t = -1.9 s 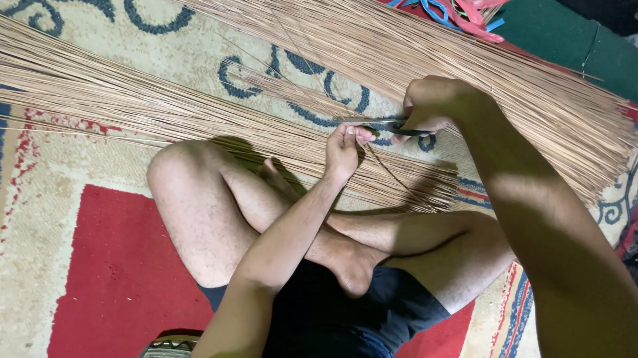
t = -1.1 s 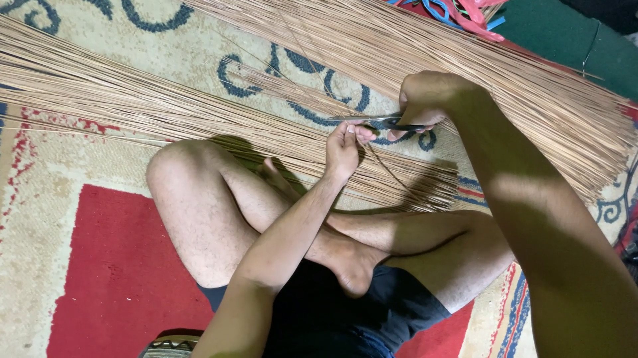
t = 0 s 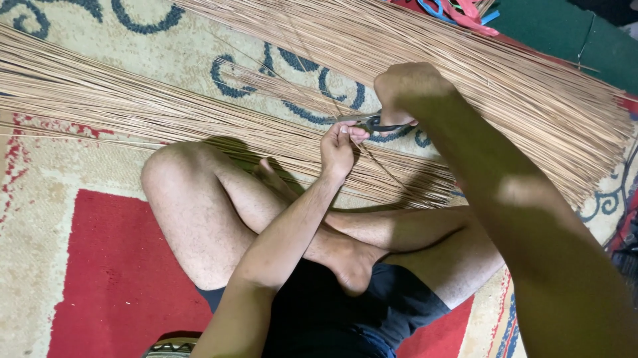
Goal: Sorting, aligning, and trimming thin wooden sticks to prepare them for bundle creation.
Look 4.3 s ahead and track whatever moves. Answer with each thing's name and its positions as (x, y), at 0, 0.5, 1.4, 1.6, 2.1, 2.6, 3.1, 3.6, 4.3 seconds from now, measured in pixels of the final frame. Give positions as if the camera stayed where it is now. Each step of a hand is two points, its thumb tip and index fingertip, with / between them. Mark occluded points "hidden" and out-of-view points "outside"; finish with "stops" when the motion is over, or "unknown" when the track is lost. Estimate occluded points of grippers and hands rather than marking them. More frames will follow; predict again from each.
black-handled scissors: (367, 120) (360, 120) (357, 122) (357, 121) (364, 102) (406, 123) (399, 121) (400, 128) (400, 128)
long thin wooden stick: (375, 159) (375, 162) (378, 166) (378, 166) (392, 180) (396, 184) (401, 178) (391, 180) (434, 209)
thin wooden stick offcut: (307, 55) (298, 61) (296, 68) (291, 71) (274, 69) (274, 69) (274, 69) (274, 69) hidden
left hand: (347, 129)/(355, 123) (345, 130)/(352, 125) (348, 132)/(356, 128) (349, 131)/(356, 128) (346, 130)/(354, 124) (335, 129)/(347, 122) (323, 125)/(333, 116) (317, 127)/(327, 120) (275, 94)/(285, 84)
right hand: (404, 131)/(408, 122) (390, 120)/(397, 115) (369, 138)/(399, 127) (370, 144)/(396, 129) (382, 127)/(402, 113) (414, 143)/(422, 138) (403, 129)/(408, 128) (354, 91)/(354, 87) (386, 172)/(379, 170)

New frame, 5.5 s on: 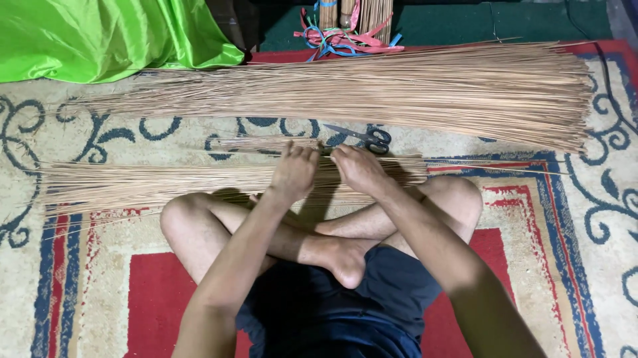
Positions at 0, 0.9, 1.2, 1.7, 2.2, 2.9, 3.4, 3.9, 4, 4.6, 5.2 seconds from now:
long thin wooden stick: (384, 158) (293, 161) (283, 166) (279, 172) hidden hidden hidden hidden hidden hidden hidden
long thin wooden stick: hidden hidden hidden hidden hidden hidden hidden hidden hidden (291, 95) (308, 119)
left hand: (307, 170)/(310, 160) (288, 174)/(295, 170) (285, 176)/(289, 174) (284, 178)/(279, 174) (284, 177)/(281, 171) (288, 173)/(286, 166) (288, 160)/(283, 155) (270, 126)/(265, 123) (268, 115)/(263, 116) (267, 100)/(265, 94) (289, 119)/(295, 116)
right hand: (336, 161)/(338, 159) (346, 164)/(346, 162) (349, 171)/(348, 168) (343, 171)/(341, 170) (344, 174)/(344, 172) (324, 149)/(327, 143) (319, 144)/(322, 142) (321, 112)/(320, 108) (318, 104)/(319, 99) (318, 97)/(319, 96) (332, 121)/(335, 121)

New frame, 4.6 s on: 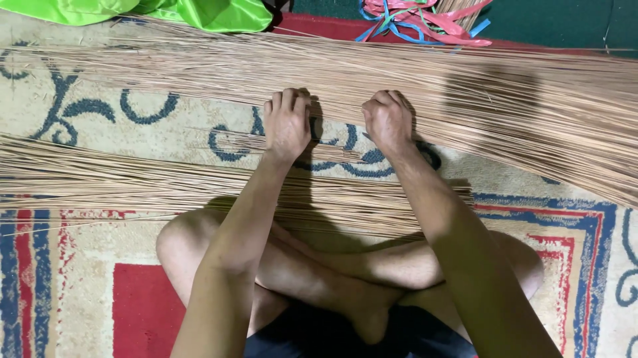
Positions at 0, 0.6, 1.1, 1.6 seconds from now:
long thin wooden stick: (337, 107) (359, 153) (334, 191) (315, 192)
left hand: (308, 111)/(306, 105) (338, 153)/(344, 148) (354, 203)/(360, 196) (291, 199)/(293, 194)
right hand: (368, 111)/(369, 111) (388, 159)/(391, 158) (401, 194)/(398, 191) (459, 205)/(451, 206)

